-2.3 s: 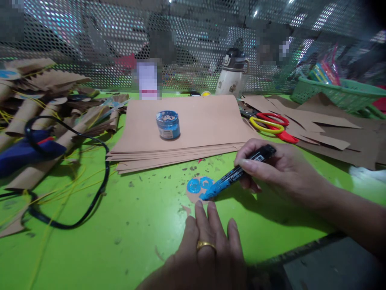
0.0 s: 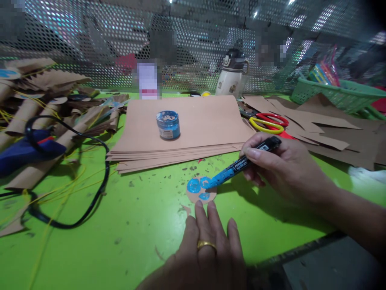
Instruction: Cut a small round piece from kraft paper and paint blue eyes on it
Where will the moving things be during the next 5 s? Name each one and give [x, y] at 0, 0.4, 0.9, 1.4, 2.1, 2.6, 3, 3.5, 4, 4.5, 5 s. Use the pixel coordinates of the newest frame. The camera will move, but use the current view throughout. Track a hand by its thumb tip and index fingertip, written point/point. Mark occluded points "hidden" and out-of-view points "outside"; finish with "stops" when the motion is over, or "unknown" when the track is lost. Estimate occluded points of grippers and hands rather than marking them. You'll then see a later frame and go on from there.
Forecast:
black marker with blue paint on its tip: [242, 164] [242, 166] [242, 167] [242, 166] [244, 167] [243, 167] [244, 166] [243, 170] [241, 171] [240, 171] [244, 167]
right hand: [244, 151]/[246, 156] [243, 153]/[247, 161] [242, 156]/[244, 164] [244, 153]/[248, 161] [244, 152]/[248, 162] [242, 156]/[246, 164] [244, 152]/[248, 162] [241, 156]/[245, 164] [241, 159]/[243, 166] [240, 160]/[244, 166] [244, 152]/[247, 160]

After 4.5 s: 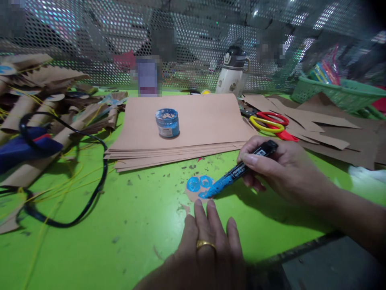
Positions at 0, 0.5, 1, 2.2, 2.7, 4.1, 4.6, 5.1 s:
left hand: [225, 254]/[232, 222] [225, 253]/[232, 221] [226, 254]/[232, 222] [225, 255]/[232, 221] [226, 252]/[232, 221] [229, 258]/[232, 221] [230, 256]/[232, 221] [230, 262]/[232, 222]
right hand: [240, 158]/[244, 164] [244, 151]/[247, 158] [243, 151]/[248, 160] [244, 152]/[249, 162] [243, 153]/[247, 161] [240, 156]/[241, 162] [242, 153]/[245, 160] [243, 152]/[245, 159]

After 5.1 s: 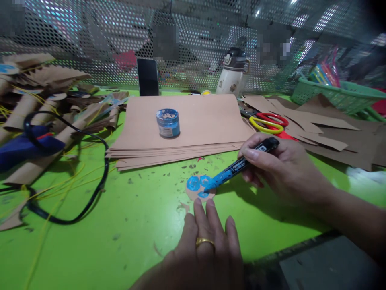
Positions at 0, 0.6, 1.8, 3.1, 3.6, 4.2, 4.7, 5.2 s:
black marker with blue paint on its tip: [241, 165] [242, 166] [257, 142] [171, 98] [185, 72] [246, 147] [245, 160] [239, 163]
left hand: [229, 260]/[230, 221] [231, 262]/[231, 220] [229, 266]/[228, 218] [219, 231]/[226, 219] [223, 239]/[227, 219] [232, 277]/[231, 222] [224, 265]/[230, 222] [225, 259]/[231, 221]
right hand: [242, 152]/[244, 159] [244, 153]/[246, 161] [261, 115]/[258, 135] [161, 86]/[166, 94] [176, 55]/[192, 81] [247, 123]/[246, 145] [236, 152]/[240, 161] [231, 158]/[236, 164]

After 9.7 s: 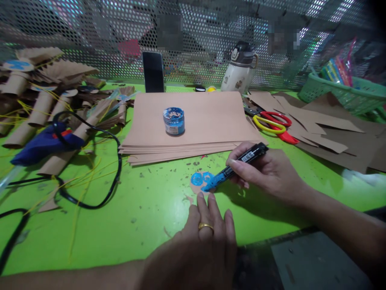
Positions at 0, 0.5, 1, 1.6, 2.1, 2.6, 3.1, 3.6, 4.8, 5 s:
black marker with blue paint on its tip: [235, 168] [234, 168] [240, 163] [244, 160] [238, 166] [238, 166] stops
right hand: [229, 164]/[232, 170] [230, 164]/[234, 171] [234, 157]/[238, 164] [236, 152]/[242, 159] [231, 160]/[235, 167] [233, 159]/[236, 166] [236, 155]/[239, 162] [234, 159]/[238, 164] [231, 159]/[236, 165] [233, 158]/[239, 166]

